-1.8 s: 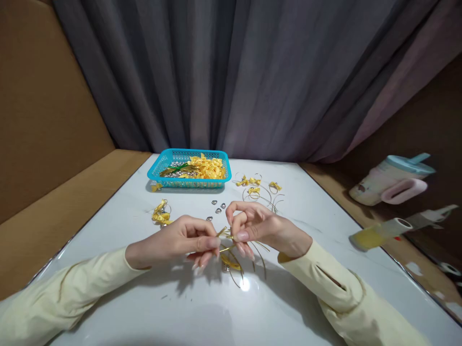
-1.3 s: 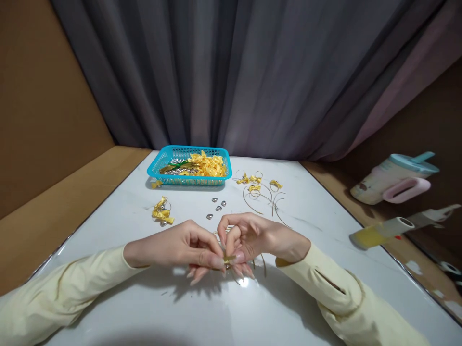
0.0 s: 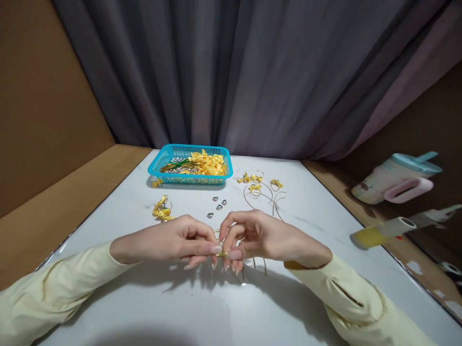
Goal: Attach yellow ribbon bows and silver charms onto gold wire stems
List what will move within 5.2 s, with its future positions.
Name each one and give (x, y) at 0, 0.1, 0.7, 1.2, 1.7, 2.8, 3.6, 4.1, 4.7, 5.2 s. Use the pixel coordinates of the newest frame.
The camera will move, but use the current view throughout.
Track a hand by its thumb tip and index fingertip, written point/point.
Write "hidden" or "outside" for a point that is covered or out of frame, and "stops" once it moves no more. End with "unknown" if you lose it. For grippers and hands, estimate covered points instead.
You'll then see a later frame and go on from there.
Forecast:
yellow ribbon bow: (223, 255) (224, 254) (224, 252) (224, 256) (224, 263) (223, 268) (220, 265) (219, 267) (224, 257) (223, 263)
left hand: (224, 249)/(210, 268) (225, 250)/(206, 267) (225, 251)/(213, 262) (229, 253)/(214, 249) (223, 263)/(214, 276) (222, 270)/(208, 285) (218, 274)/(216, 278) (219, 272)/(212, 281) (223, 257)/(213, 274) (219, 263)/(212, 281)
right hand: (226, 257)/(225, 244) (224, 256)/(225, 245) (227, 253)/(222, 250) (228, 259)/(225, 251) (229, 266)/(224, 256) (227, 274)/(219, 276) (228, 270)/(225, 278) (229, 274)/(222, 279) (223, 266)/(219, 267) (229, 269)/(219, 268)

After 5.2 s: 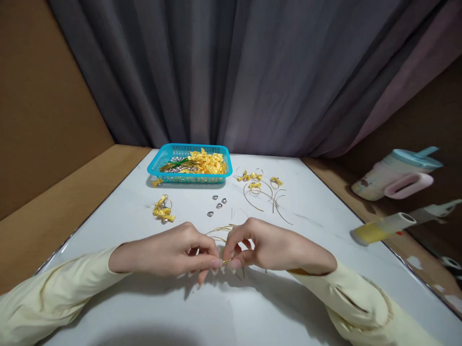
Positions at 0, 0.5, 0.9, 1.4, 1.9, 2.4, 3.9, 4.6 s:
yellow ribbon bow: (224, 262) (223, 261) (224, 251) (257, 258) (254, 264) (255, 241) (252, 246) (251, 245)
yellow ribbon bow with silver charm: hidden hidden (232, 260) (230, 260) (237, 274) (245, 244) stops
thin gold wire: hidden hidden hidden (248, 266) (252, 280) (252, 253) (249, 261) (251, 260)
left hand: (221, 262)/(214, 280) (221, 262)/(213, 278) (225, 245)/(217, 260) (241, 245)/(220, 256) (243, 264)/(231, 271) (246, 239)/(242, 255) (249, 242)/(239, 261) (249, 247)/(239, 265)
right hand: (231, 268)/(221, 267) (231, 264)/(222, 266) (233, 246)/(221, 254) (262, 255)/(263, 268) (257, 267)/(255, 273) (262, 248)/(260, 258) (258, 250)/(251, 257) (257, 250)/(252, 258)

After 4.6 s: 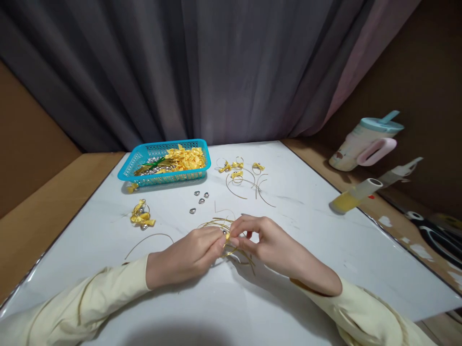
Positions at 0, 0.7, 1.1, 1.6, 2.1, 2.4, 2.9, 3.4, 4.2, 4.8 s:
yellow ribbon bow: (227, 235) (227, 236) (226, 238) (227, 237) (226, 236) (227, 241) (231, 242) (230, 242) (226, 244) (179, 175)
yellow ribbon bow with silver charm: (223, 235) (223, 237) (223, 237) (221, 239) (220, 236) (221, 236) (221, 238) (220, 237) (218, 244) hidden
thin gold wire: (228, 250) (227, 251) (228, 253) (228, 254) (228, 252) (227, 252) (231, 250) (234, 238) (229, 216) (193, 225)
left hand: (224, 238)/(217, 258) (221, 236)/(217, 254) (223, 242)/(219, 257) (225, 244)/(218, 256) (225, 238)/(217, 255) (224, 237)/(216, 253) (223, 242)/(215, 258) (223, 240)/(214, 256) (220, 246)/(210, 261) (171, 180)/(175, 195)
right hand: (233, 239)/(229, 248) (232, 239)/(230, 249) (232, 240)/(230, 249) (234, 239)/(229, 248) (233, 238)/(229, 247) (231, 238)/(228, 245) (228, 239)/(239, 224) (236, 229)/(236, 224) (229, 203)/(233, 219) (214, 266)/(212, 296)

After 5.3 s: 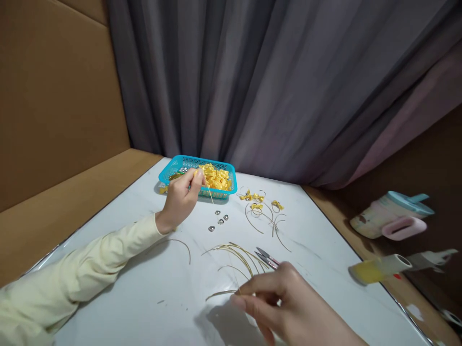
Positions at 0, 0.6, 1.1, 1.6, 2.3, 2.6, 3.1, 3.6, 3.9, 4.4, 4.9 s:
yellow ribbon bow: (206, 177) (205, 176) (227, 203) (239, 217) (242, 224) (241, 221) (243, 226) stops
yellow ribbon bow with silver charm: hidden (191, 178) (216, 205) (227, 214) (228, 218) stops
thin gold wire: (217, 226) (217, 203) (236, 211) (249, 225) (245, 232) (249, 227) (243, 236) (240, 239) (237, 239) stops
left hand: (201, 174)/(201, 188) (196, 181)/(201, 196) (216, 206)/(219, 223) (230, 214)/(226, 236) (234, 217)/(229, 239) (233, 216)/(229, 239) (232, 219)/(230, 242) (231, 218)/(230, 241) (232, 218)/(228, 240) (232, 219)/(228, 243) (232, 221)/(229, 244)
right hand: (235, 290)/(234, 313) (236, 226)/(233, 228) (265, 214)/(260, 216) (265, 233)/(262, 236) (246, 237)/(243, 245) (266, 237)/(260, 250) (258, 246)/(253, 259) (256, 246)/(251, 258) (257, 246)/(251, 256) (258, 250)/(252, 260) (259, 249)/(252, 255)

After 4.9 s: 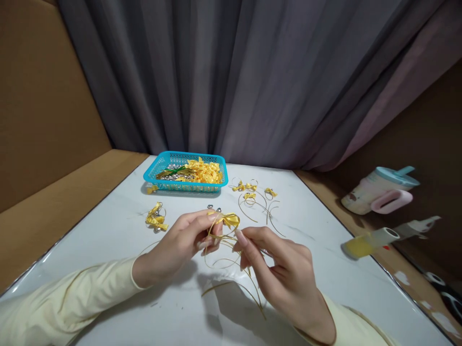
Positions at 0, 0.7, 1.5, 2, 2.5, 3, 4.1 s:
yellow ribbon bow: (231, 220) (231, 222) (232, 225) (234, 236) (234, 239) stops
yellow ribbon bow with silver charm: (214, 212) hidden hidden (219, 230) stops
thin gold wire: (220, 235) (211, 235) (207, 235) (217, 240) (218, 244) (217, 245) (217, 249)
left hand: (217, 215)/(214, 240) (217, 220)/(209, 240) (219, 224)/(202, 240) (220, 230)/(204, 249) (222, 234)/(207, 254) (222, 233)/(206, 252) (222, 235)/(206, 259)
right hand: (246, 242)/(239, 249) (241, 243)/(233, 246) (249, 240)/(239, 245) (261, 246)/(247, 257) (259, 252)/(247, 260) (249, 248)/(244, 262) (238, 244)/(240, 265)

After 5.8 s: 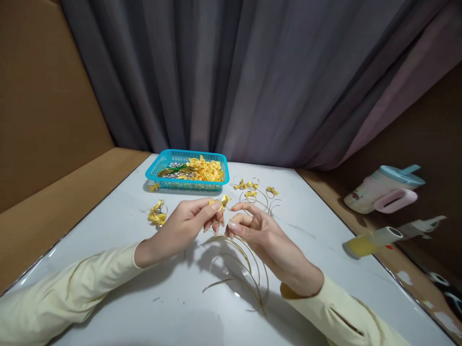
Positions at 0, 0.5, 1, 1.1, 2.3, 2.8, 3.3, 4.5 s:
yellow ribbon bow: (225, 201) (228, 208) (232, 229) (231, 230) (235, 238) (235, 236) (235, 239) (241, 254)
yellow ribbon bow with silver charm: (214, 203) (217, 208) (224, 230) (223, 231) hidden hidden hidden (234, 248)
thin gold wire: (224, 227) (239, 204) (229, 244) (228, 245) (321, 236) (341, 267) (321, 216) (245, 272)
left hand: (220, 201)/(218, 226) (221, 209)/(214, 232) (227, 230)/(217, 251) (227, 232)/(216, 252) (228, 240)/(217, 255) (228, 238)/(216, 252) (228, 243)/(216, 257) (236, 250)/(229, 275)
right hand: (231, 224)/(235, 211) (258, 201)/(259, 196) (235, 227)/(239, 228) (238, 226)/(238, 228) unknown

